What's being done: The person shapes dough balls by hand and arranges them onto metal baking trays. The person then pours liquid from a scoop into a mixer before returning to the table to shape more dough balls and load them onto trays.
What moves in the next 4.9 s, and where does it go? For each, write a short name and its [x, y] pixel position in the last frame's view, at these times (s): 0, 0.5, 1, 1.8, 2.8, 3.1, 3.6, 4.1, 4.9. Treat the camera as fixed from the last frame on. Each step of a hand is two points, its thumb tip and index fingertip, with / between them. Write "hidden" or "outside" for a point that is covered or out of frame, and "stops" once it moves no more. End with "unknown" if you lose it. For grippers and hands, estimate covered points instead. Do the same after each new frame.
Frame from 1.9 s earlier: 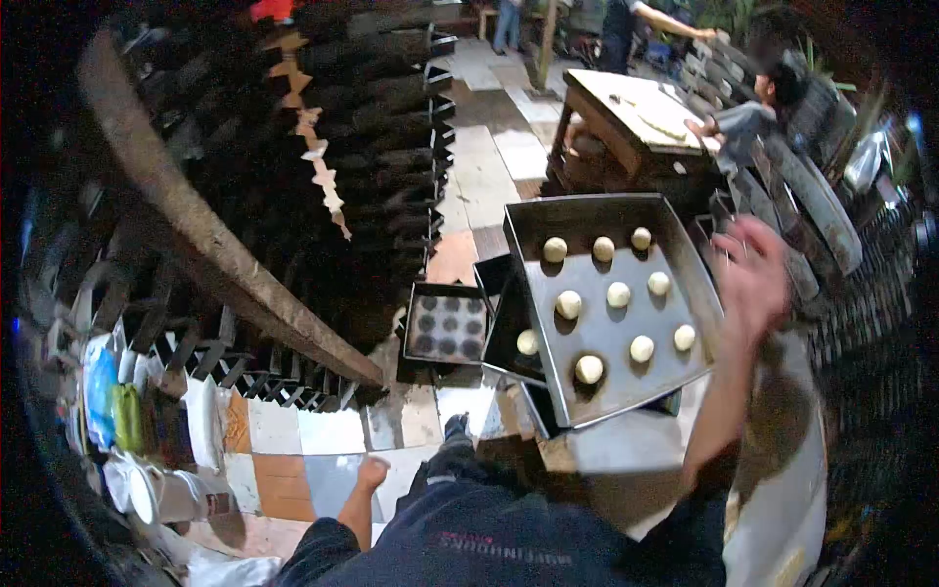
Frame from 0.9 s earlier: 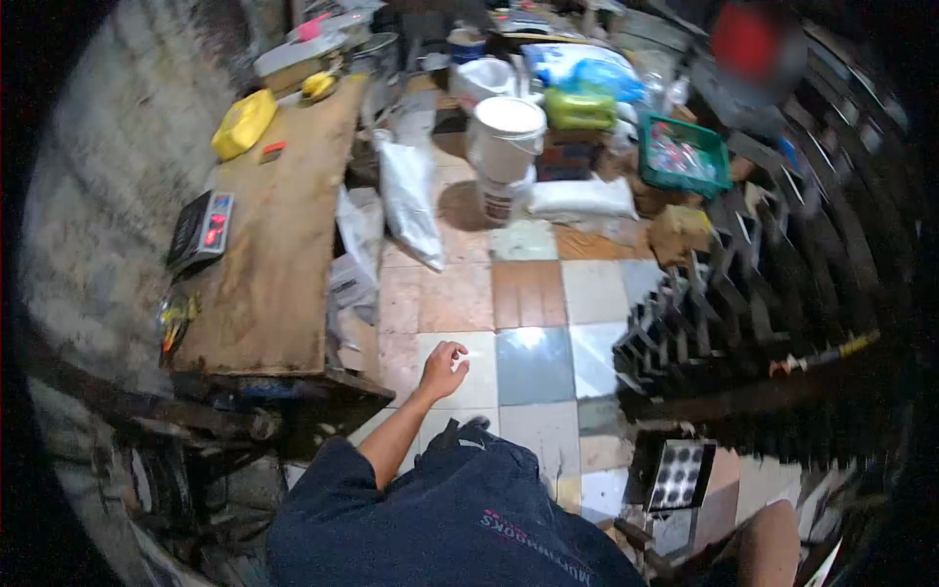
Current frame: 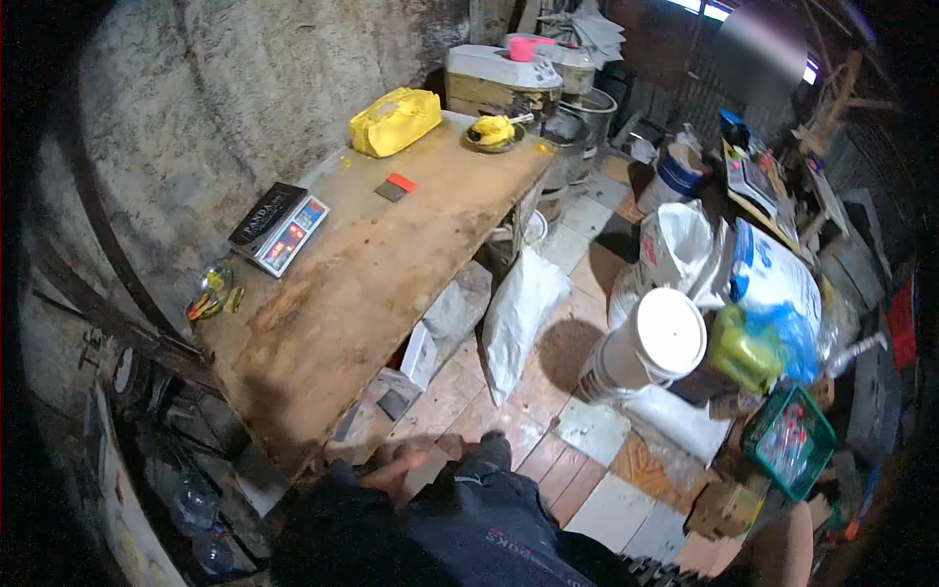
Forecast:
pink plastic scoop: [524, 48] [524, 48] [524, 48] [524, 48] [524, 48] [524, 48] [525, 45] [554, 40] [602, 83]
left hand: [427, 453]/[420, 451] [491, 342]/[487, 343] [564, 245]/[557, 246] [583, 187]/[578, 192] [611, 181]/[609, 180] [613, 197]/[610, 201] [620, 200]/[619, 207] [620, 185]/[620, 196] [619, 174]/[619, 186]
right hand: [616, 470]/[611, 473] [651, 315]/[647, 324] [676, 237]/[673, 246] [670, 154]/[669, 160] [626, 27]/[620, 28] [543, 31]/[539, 35] [529, 36]/[531, 45] [560, 34]/[565, 41] [610, 76]/[611, 80]

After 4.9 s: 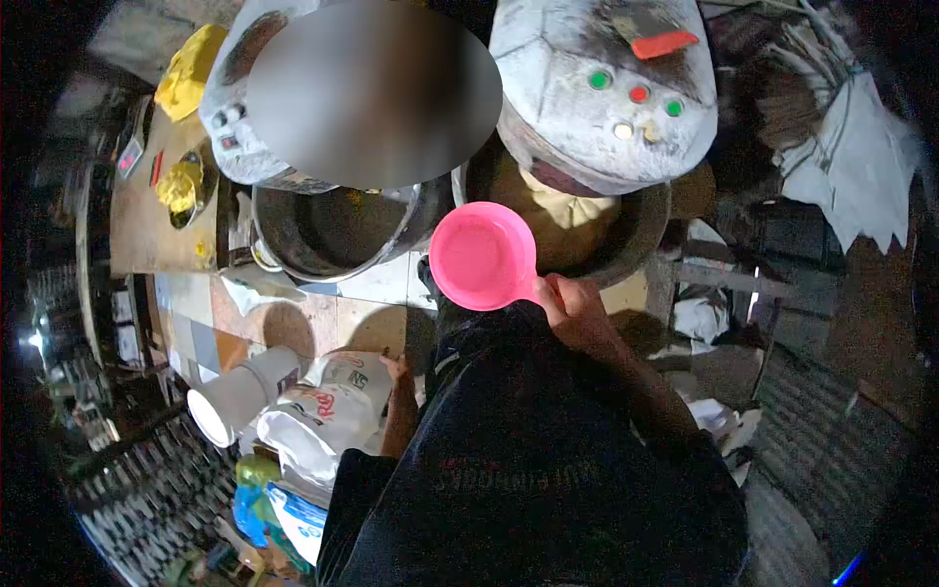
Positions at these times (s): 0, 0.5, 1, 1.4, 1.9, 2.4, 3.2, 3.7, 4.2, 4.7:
pink plastic scoop: [486, 257] [509, 251] [508, 249] [508, 249] [508, 249] [507, 248] [503, 249] [502, 251] [498, 253] [494, 255]
right hand: [538, 280]/[543, 285] [555, 271]/[554, 286] [547, 271]/[541, 277] [550, 271]/[546, 275] [550, 269]/[546, 279] [552, 261]/[544, 277] [550, 261]/[549, 284] [547, 268]/[550, 282] [546, 264]/[542, 284] [543, 271]/[544, 283]

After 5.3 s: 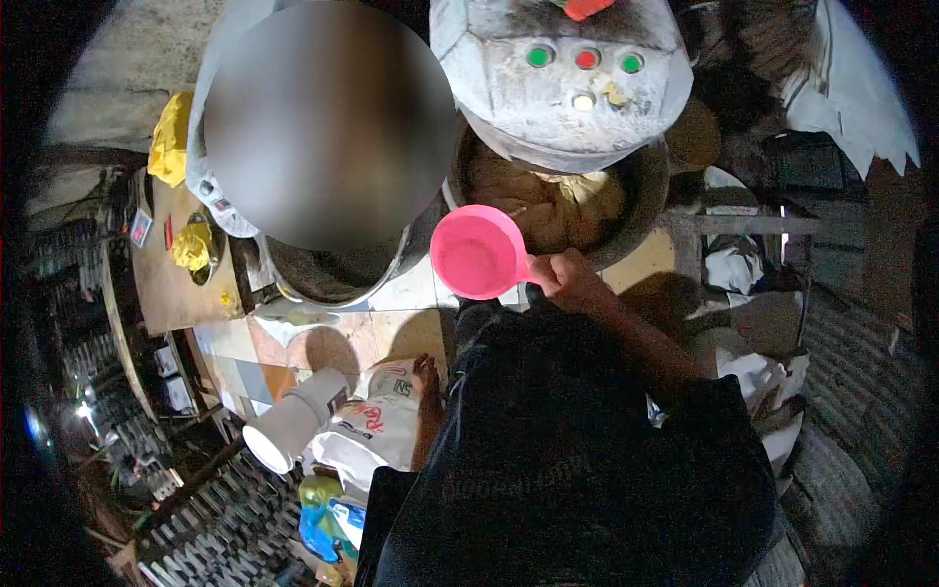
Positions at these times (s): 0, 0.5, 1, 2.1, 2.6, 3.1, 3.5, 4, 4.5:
pink plastic scoop: [480, 252] [364, 216] [173, 164] [144, 186] hidden hidden hidden hidden hidden
left hand: [427, 353]/[426, 350] [407, 361]/[410, 356] [427, 398]/[430, 396] [317, 373]/[325, 373] [281, 402]/[285, 399] [216, 415]/[216, 412] [225, 412]/[229, 412] [237, 416]/[238, 414] [177, 400]/[179, 399]
right hand: [531, 266]/[534, 260] [422, 203]/[449, 201] [166, 140]/[202, 141] [118, 177]/[119, 161] [137, 370]/[138, 370] [131, 377]/[131, 377] [122, 357]/[122, 356] [138, 381]/[137, 379] [128, 348]/[126, 346]

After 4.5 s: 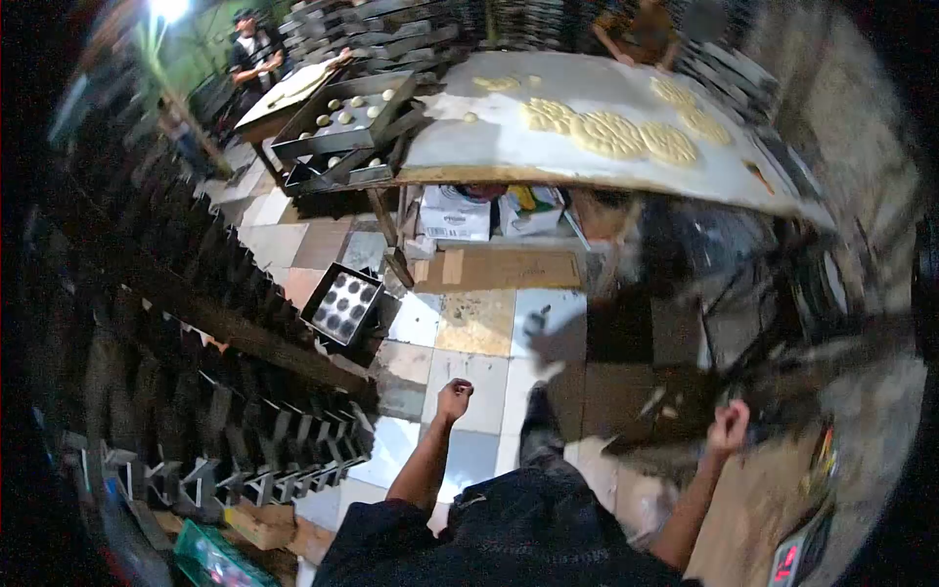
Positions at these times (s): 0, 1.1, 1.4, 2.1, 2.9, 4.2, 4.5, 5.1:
small clear plastic bag of topping: hidden hidden [595, 62] [595, 67] [577, 73] [461, 139] stops
left hand: [471, 386]/[468, 385] [539, 159]/[533, 149] [536, 181]/[524, 170] [530, 188]/[522, 181] [546, 125]/[532, 124] [461, 139]/[465, 148] [453, 143]/[462, 149] [450, 144]/[460, 144]
right hand: [720, 402]/[729, 399] [602, 92]/[603, 88] [601, 70]/[603, 71] [602, 64]/[604, 64] [584, 68]/[582, 68] [461, 138]/[462, 135] [458, 135]/[454, 133] [454, 140]/[449, 136]

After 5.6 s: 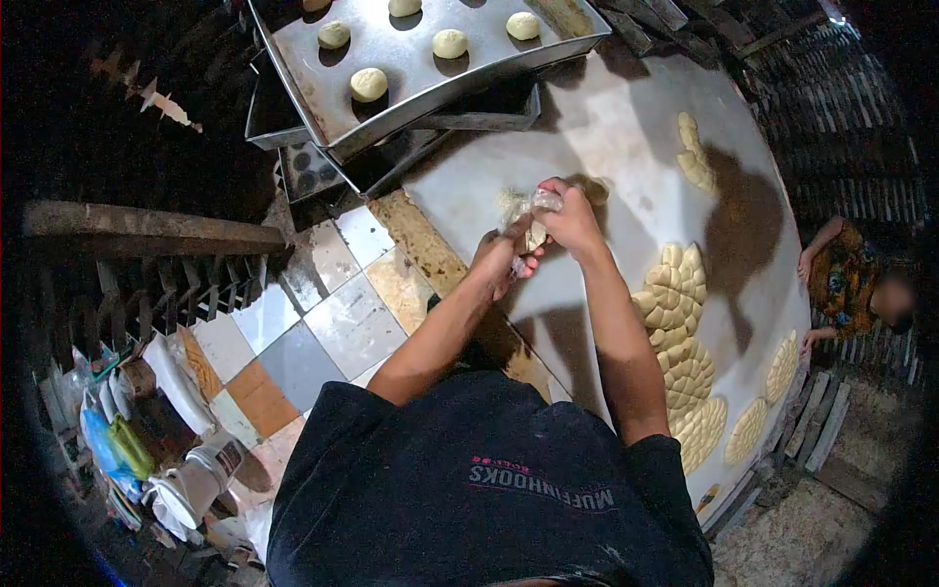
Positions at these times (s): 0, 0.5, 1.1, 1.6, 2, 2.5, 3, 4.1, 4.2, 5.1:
small clear plastic bag of topping: [531, 227] [538, 242] [527, 249] [533, 258] [603, 314] [806, 363] [795, 279] hidden hidden [778, 281]
left hand: [523, 214]/[539, 232] [530, 229]/[547, 245] [511, 230]/[527, 247] [528, 242]/[531, 245] [561, 287]/[563, 255] [716, 342]/[724, 313] [585, 357]/[587, 341] [355, 307]/[344, 305] [332, 322]/[323, 318] [337, 324]/[332, 324]
right hand: [532, 207]/[537, 191] [544, 220]/[548, 209] [527, 227]/[537, 211] [543, 237]/[551, 221] [582, 283]/[598, 276] [753, 327]/[760, 332] [774, 275]/[781, 280] [497, 241]/[513, 197] [494, 229]/[511, 188] [512, 222]/[539, 185]

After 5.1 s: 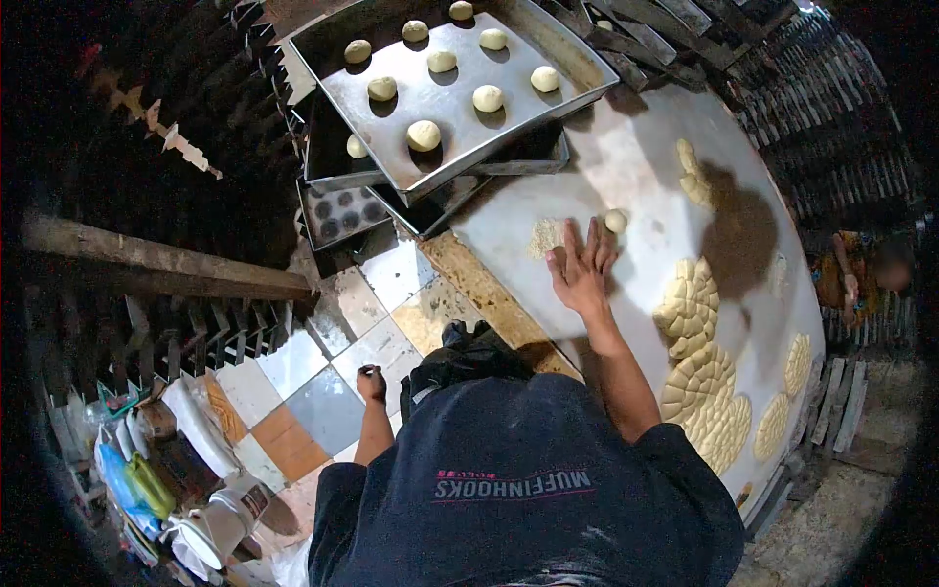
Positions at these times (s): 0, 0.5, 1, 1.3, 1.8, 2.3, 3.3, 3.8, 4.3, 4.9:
left hand: [377, 363]/[372, 363] [385, 375]/[379, 375] [384, 381]/[378, 382] [387, 382]/[382, 383] [388, 385]/[384, 388] [367, 357]/[363, 357] [304, 321]/[302, 320] [326, 335]/[319, 330] [327, 343]/[319, 336] [240, 350]/[229, 353]
right hand: [549, 254]/[569, 220] [526, 272]/[545, 234] [542, 246]/[543, 222] [536, 237]/[533, 227] [536, 238]/[537, 238] [543, 236]/[548, 232] [361, 306]/[368, 313] [370, 280]/[375, 281] [382, 317]/[385, 318] [323, 264]/[327, 259]

